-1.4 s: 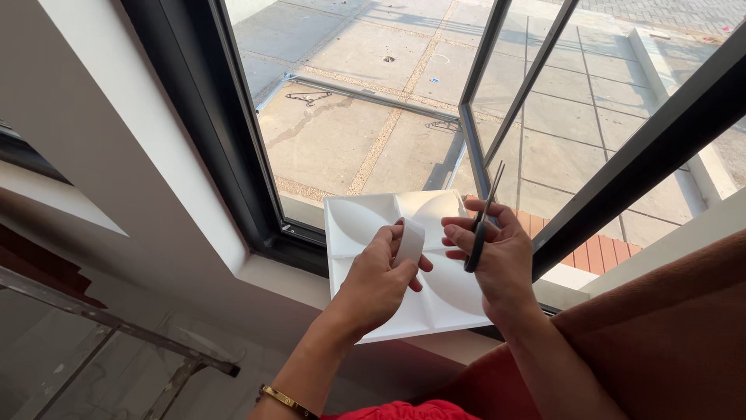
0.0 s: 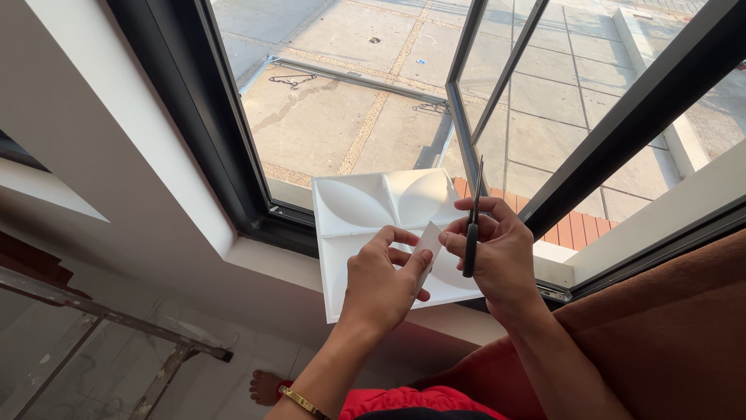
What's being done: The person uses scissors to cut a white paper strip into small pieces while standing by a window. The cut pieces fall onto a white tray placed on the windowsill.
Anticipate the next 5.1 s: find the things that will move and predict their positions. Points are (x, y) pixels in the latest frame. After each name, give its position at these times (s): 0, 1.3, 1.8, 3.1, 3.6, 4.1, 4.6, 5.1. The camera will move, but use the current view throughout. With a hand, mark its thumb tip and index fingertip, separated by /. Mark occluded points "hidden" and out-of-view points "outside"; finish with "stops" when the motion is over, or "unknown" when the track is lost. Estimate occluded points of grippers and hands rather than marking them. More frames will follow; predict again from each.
black-handled scissors: (473, 224) (458, 246) (457, 248) (455, 280) (442, 298) (427, 296) (432, 251) (373, 193)
roll of white tape: (424, 254) (410, 256) (409, 257) (343, 239) (353, 230) (342, 236) (319, 243) (281, 228)
small white tape piece: hidden hidden hidden (417, 248) (404, 264) (383, 260) (364, 252) (331, 214)
left hand: (430, 250)/(417, 245) (419, 227)/(408, 224) (419, 227)/(408, 224) (383, 226)/(378, 227) (397, 259)/(390, 252) (381, 256)/(379, 252) (349, 254)/(349, 258) (323, 229)/(318, 227)
right hand: (443, 234)/(456, 206) (433, 260)/(445, 264) (433, 263)/(442, 267) (427, 317)/(453, 290) (418, 336)/(439, 311) (413, 314)/(413, 313) (399, 266)/(411, 240) (344, 217)/(352, 181)

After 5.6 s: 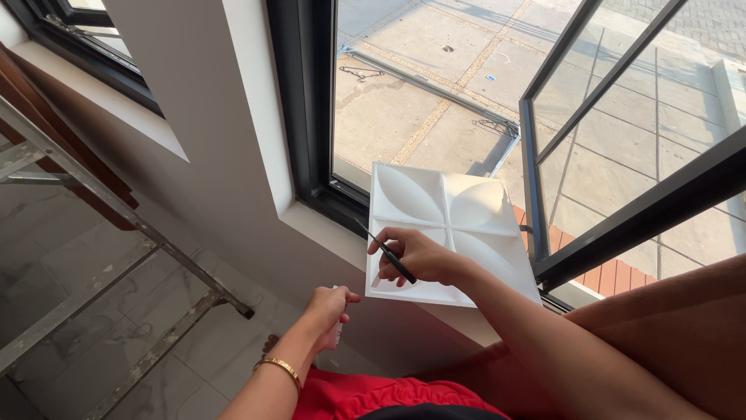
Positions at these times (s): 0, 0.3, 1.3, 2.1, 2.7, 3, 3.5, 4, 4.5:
black-handled scissors: (388, 253) (375, 259) (366, 253) (359, 245) (367, 240) (415, 223) (513, 250) (512, 262) (503, 288)
roll of white tape: (337, 323) (346, 318) (341, 301) (333, 266) (335, 268) (334, 266) (361, 266) stops
left hand: (349, 295)/(360, 299) (356, 299)/(370, 299) (367, 287)/(360, 292) (357, 275)/(354, 281) (357, 278)/(355, 283) (354, 279)/(352, 285) (370, 283)/(367, 289) (359, 272)/(356, 277) (377, 272)/(363, 258)
right hand: (381, 274)/(373, 256) (376, 280)/(364, 265) (370, 274)/(359, 261) (359, 268)/(354, 247) (356, 269)/(366, 240) (398, 231)/(411, 215) (487, 256)/(505, 246) (498, 273)/(519, 260) (486, 298)/(511, 285)

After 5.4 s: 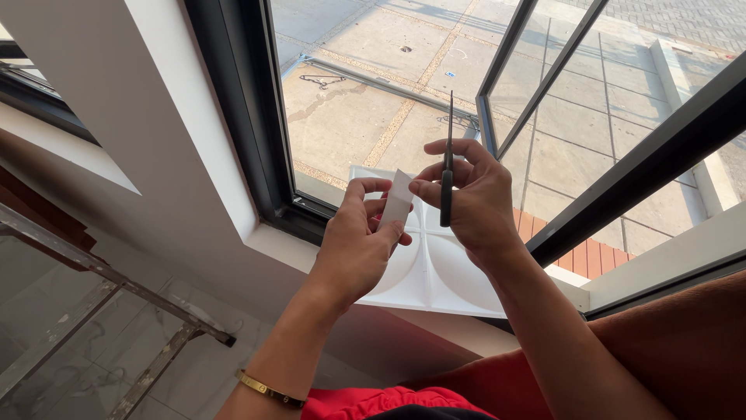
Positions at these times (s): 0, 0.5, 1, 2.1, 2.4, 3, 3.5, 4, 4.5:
black-handled scissors: (448, 173) (469, 143) (464, 135) (447, 140) (444, 143) (439, 149) (430, 147) (430, 147) (420, 175)
roll of white tape: (395, 210) (397, 158) (401, 142) (389, 138) (387, 140) (386, 144) (384, 143) (340, 126) (334, 104)
small white tape piece: hidden hidden hidden hidden hidden hidden hidden (396, 103) (383, 139)
left hand: (402, 220)/(388, 188) (402, 164)/(392, 130) (408, 139)/(402, 105) (394, 136)/(392, 105) (393, 138)/(390, 109) (390, 139)/(391, 112) (387, 129)/(370, 79) (374, 101)/(373, 100) (374, 126)/(370, 129)
right hand: (414, 185)/(428, 149) (436, 152)/(441, 135) (436, 157)/(447, 149) (421, 158)/(436, 157) (416, 162)/(431, 160) (411, 167)/(425, 163) (402, 161)/(415, 158) (402, 174)/(427, 165) (397, 207)/(419, 190)

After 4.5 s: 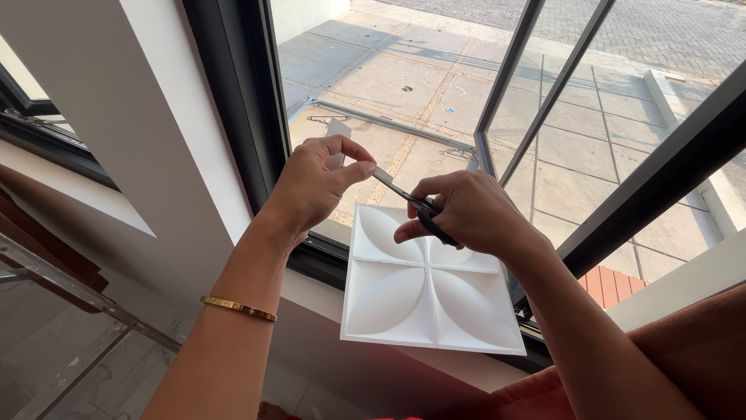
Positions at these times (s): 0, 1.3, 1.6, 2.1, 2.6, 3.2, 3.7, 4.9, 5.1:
black-handled scissors: (420, 208) (405, 200) (418, 202) (375, 261) (372, 261) (368, 250) (350, 260) (382, 244) (359, 259)
roll of white tape: (336, 145) (328, 204) (300, 236) (326, 300) (336, 313) (347, 327) (344, 336) (340, 343) (341, 342)
small white tape piece: (382, 175) (364, 210) (382, 213) (360, 289) (358, 288) (350, 275) (340, 287) (356, 259) hidden
left hand: (374, 164)/(370, 166) (354, 212)/(353, 219) (330, 242)/(325, 241) (357, 300)/(350, 314) (357, 309)/(349, 305) (351, 302)/(342, 289) (340, 312)/(345, 292) (340, 322)/(345, 304) (336, 318)/(346, 304)
right hand: (398, 239)/(419, 222) (371, 212)/(390, 190) (387, 217)/(401, 195) (366, 279)/(360, 262) (363, 279)/(358, 262) (355, 267)/(353, 250) (343, 277)/(336, 261) (366, 257)/(369, 242) (352, 276)/(348, 260)

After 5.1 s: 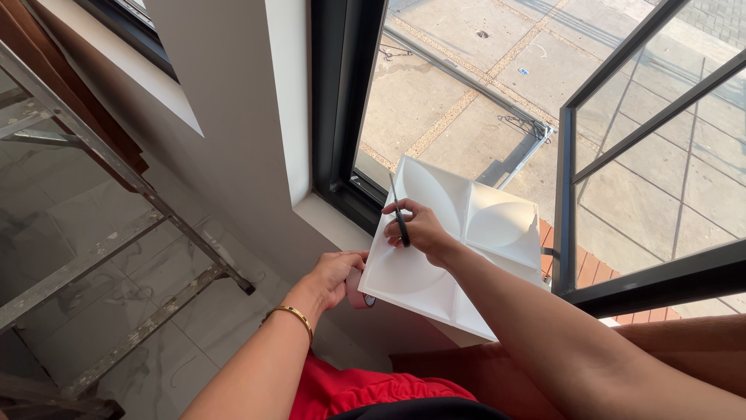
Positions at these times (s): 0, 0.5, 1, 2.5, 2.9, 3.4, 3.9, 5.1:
black-handled scissors: (399, 216) (386, 222) (386, 222) (387, 226) (387, 224) (480, 224) (482, 232) (575, 337)
roll of white tape: (359, 291) (357, 286) (357, 287) (351, 249) (349, 249) (345, 294) (300, 256) (515, 331)
left hand: (360, 267)/(372, 255) (360, 264)/(370, 252) (361, 266)/(370, 253) (368, 252)/(364, 257) (367, 252)/(363, 256) (353, 263)/(352, 249) (305, 239)/(289, 226) (517, 336)/(492, 290)
right hand: (388, 231)/(386, 214) (378, 239)/(373, 220) (378, 238)/(373, 220) (372, 243)/(385, 216) (374, 238)/(389, 214) (458, 227)/(477, 210) (459, 234)/(477, 219) (542, 322)/(566, 300)

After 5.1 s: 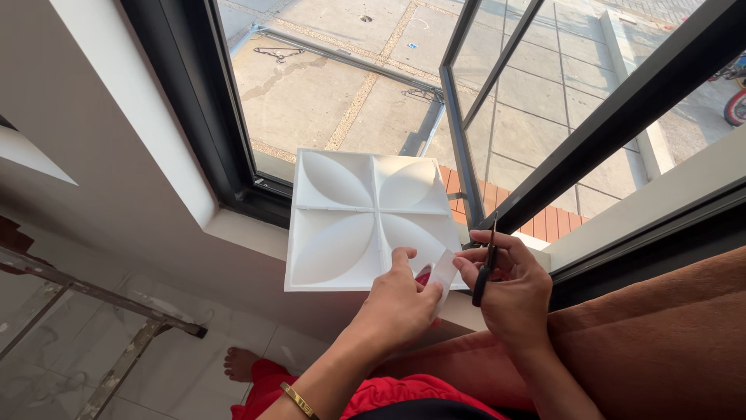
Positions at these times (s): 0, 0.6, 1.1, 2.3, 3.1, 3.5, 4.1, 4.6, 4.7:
black-handled scissors: (486, 267) (516, 222) (496, 228) (480, 219) (463, 217) (457, 244) (473, 211) (398, 187) (398, 184)
roll of white tape: (437, 279) (455, 244) (430, 220) (425, 210) (400, 225) (360, 172) (350, 170) (268, 200) (252, 206)
small white tape piece: hidden hidden hidden hidden (436, 169) (416, 207) (402, 189) (358, 210) (357, 206)
left hand: (437, 282)/(411, 250) (458, 246)/(448, 226) (436, 214)/(426, 202) (430, 202)/(422, 189) (400, 199)/(402, 192) (405, 202)/(400, 199) (387, 185)/(382, 190) (344, 211)/(337, 206) (303, 219)/(287, 196)
right hand: (457, 263)/(473, 237) (484, 226)/(497, 192) (466, 238)/(475, 224) (455, 235)/(463, 234) (433, 240)/(452, 226) (438, 283)/(446, 252) (434, 218)/(441, 202) (370, 209)/(381, 171) (369, 209)/(378, 173)

